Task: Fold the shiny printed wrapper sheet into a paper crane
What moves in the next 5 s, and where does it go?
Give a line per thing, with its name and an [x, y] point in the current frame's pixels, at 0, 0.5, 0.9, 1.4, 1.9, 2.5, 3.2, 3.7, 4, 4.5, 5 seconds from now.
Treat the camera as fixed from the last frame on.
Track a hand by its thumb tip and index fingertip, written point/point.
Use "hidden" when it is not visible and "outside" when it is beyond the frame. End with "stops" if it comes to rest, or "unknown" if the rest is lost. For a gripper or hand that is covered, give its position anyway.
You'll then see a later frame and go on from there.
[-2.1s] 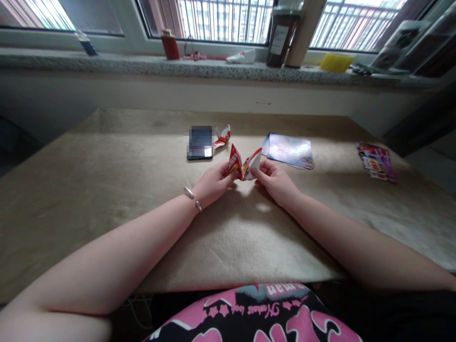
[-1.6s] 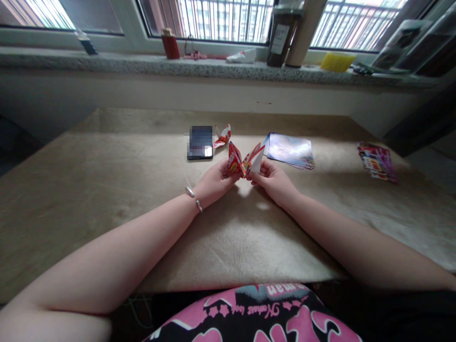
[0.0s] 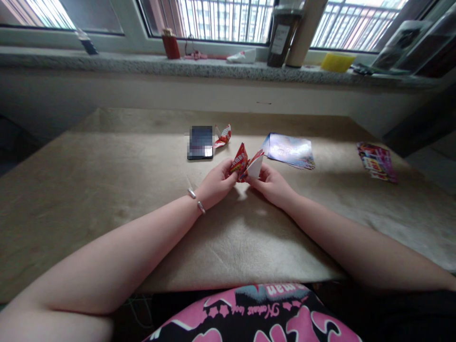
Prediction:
left hand: [244, 172]/[247, 166] [245, 168]/[237, 166] [246, 172]/[243, 170] [246, 174]/[243, 168] [245, 171]/[243, 169] [247, 176]/[244, 175] [245, 179]/[244, 175] [247, 175]/[245, 171] [247, 177]/[244, 169] [246, 173]/[244, 168] [244, 182]/[247, 165]
right hand: [244, 178]/[243, 171] [249, 171]/[250, 170] [251, 172]/[252, 171] [252, 171]/[252, 170] [249, 172]/[250, 173] [250, 175]/[248, 174] [248, 177]/[247, 175] [245, 173]/[247, 172] [243, 178]/[244, 171] [243, 176]/[245, 175] [245, 176]/[248, 176]

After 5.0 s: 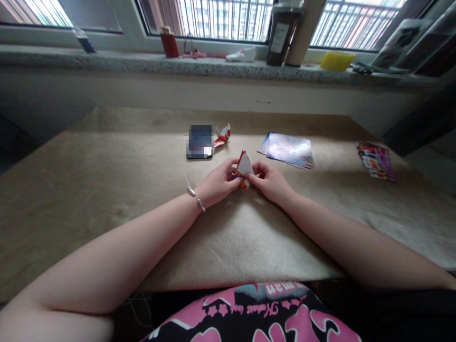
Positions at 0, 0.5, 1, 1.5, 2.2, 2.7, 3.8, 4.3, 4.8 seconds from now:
red and white printed wrapper sheet: [244, 169] [243, 171] [243, 171] [242, 172] stops
left hand: [244, 181]/[246, 165] [241, 174]/[245, 169] [238, 179]/[240, 163] [239, 181]/[239, 182] [234, 185]/[242, 185] [232, 188]/[241, 184] [229, 187]/[247, 184] [231, 186]/[244, 185] [233, 189]/[246, 178]
right hand: [244, 175]/[248, 175] [245, 175]/[249, 172] [246, 176]/[247, 168] [245, 180]/[247, 177] [249, 190]/[247, 195] [251, 187]/[243, 187] [248, 181]/[241, 171] [247, 180]/[241, 165] [250, 181]/[245, 180]

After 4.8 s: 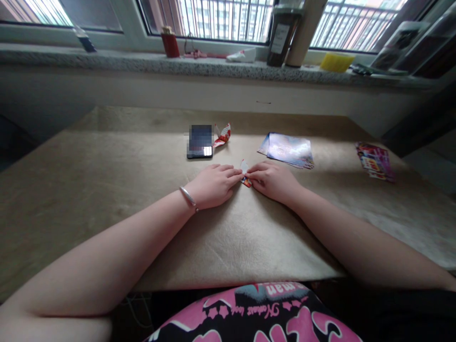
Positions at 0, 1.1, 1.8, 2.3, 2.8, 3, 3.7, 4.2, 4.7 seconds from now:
red and white printed wrapper sheet: [244, 174] [246, 173] [246, 173] [247, 177] [245, 180] [244, 180] [244, 184] stops
left hand: [233, 188]/[246, 177] [232, 186]/[244, 179] [236, 188]/[246, 176] [233, 184]/[242, 174] [232, 178]/[233, 178] [229, 177]/[229, 176] [228, 180]/[228, 182] [237, 185]/[235, 185] [228, 184]/[227, 185]
right hand: [250, 180]/[245, 179] [256, 183]/[257, 180] [250, 184]/[251, 174] [258, 185]/[251, 177] [258, 187]/[249, 182] [256, 187]/[250, 183] [256, 184]/[251, 185] [249, 184]/[248, 185] [255, 186]/[257, 188]

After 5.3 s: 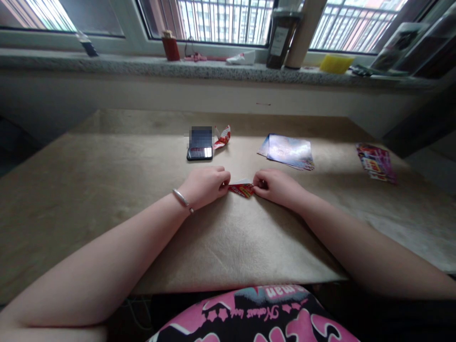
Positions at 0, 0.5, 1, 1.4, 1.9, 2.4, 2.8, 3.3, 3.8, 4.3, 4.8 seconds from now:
left hand: [226, 185]/[225, 185] [233, 185]/[233, 187] [234, 185]/[233, 187] [234, 185]/[237, 178] [235, 185]/[231, 188] [226, 184]/[222, 185] [225, 185]/[225, 185] [238, 188]/[233, 190] [230, 186]/[226, 189] [232, 181]/[231, 186] [237, 184]/[238, 181]
right hand: [256, 189]/[257, 189] [250, 187]/[250, 188] [249, 186]/[249, 181] [249, 186]/[249, 182] [245, 187]/[248, 188] [256, 188]/[256, 188] [257, 187]/[258, 189] [258, 189]/[259, 189] [259, 186]/[258, 184] [254, 188]/[255, 186] [252, 184]/[254, 184]

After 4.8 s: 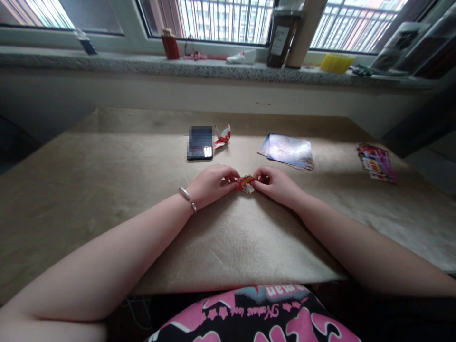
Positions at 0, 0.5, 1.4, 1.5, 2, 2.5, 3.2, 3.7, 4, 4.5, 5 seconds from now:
left hand: [237, 184]/[238, 181] [233, 187]/[237, 187] [229, 188]/[235, 190] [229, 188]/[234, 191] [224, 189]/[228, 193] [221, 189]/[223, 194] [230, 189]/[234, 185] [235, 185]/[236, 183] [240, 196]/[242, 172] [239, 179]/[237, 169] [239, 174]/[238, 170]
right hand: [253, 183]/[255, 184] [253, 184]/[250, 186] [260, 187]/[253, 190] [260, 187]/[253, 191] [261, 189]/[256, 191] [253, 197]/[256, 192] [251, 196]/[254, 188] [254, 183]/[252, 185] [253, 179]/[250, 182] [252, 182]/[249, 181] [251, 179]/[245, 185]

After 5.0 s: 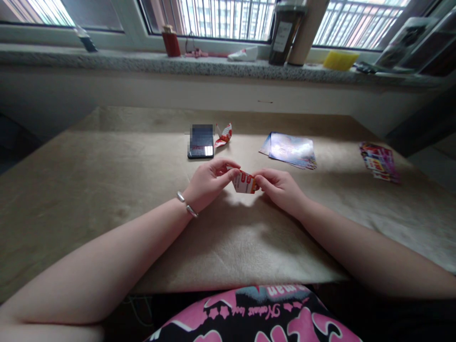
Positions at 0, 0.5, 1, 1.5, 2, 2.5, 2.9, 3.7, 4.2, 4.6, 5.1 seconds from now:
red and white printed wrapper sheet: [245, 181] [242, 183] [242, 176] [244, 173] [246, 169] [244, 169] [244, 170] [246, 175] stops
left hand: [241, 173]/[239, 169] [236, 164]/[240, 169] [238, 179]/[236, 153] [237, 181]/[242, 175] [243, 190]/[249, 185] [242, 192]/[248, 186] [238, 192]/[250, 187] [237, 194]/[250, 189] [233, 188]/[245, 185] [234, 192]/[248, 185] [240, 194]/[247, 177]
right hand: [254, 179]/[247, 184] [249, 183]/[246, 185] [247, 182]/[249, 186] [252, 175]/[254, 179] [253, 175]/[254, 171] [252, 182]/[244, 181] [252, 183]/[241, 178] [250, 174]/[241, 165] stops

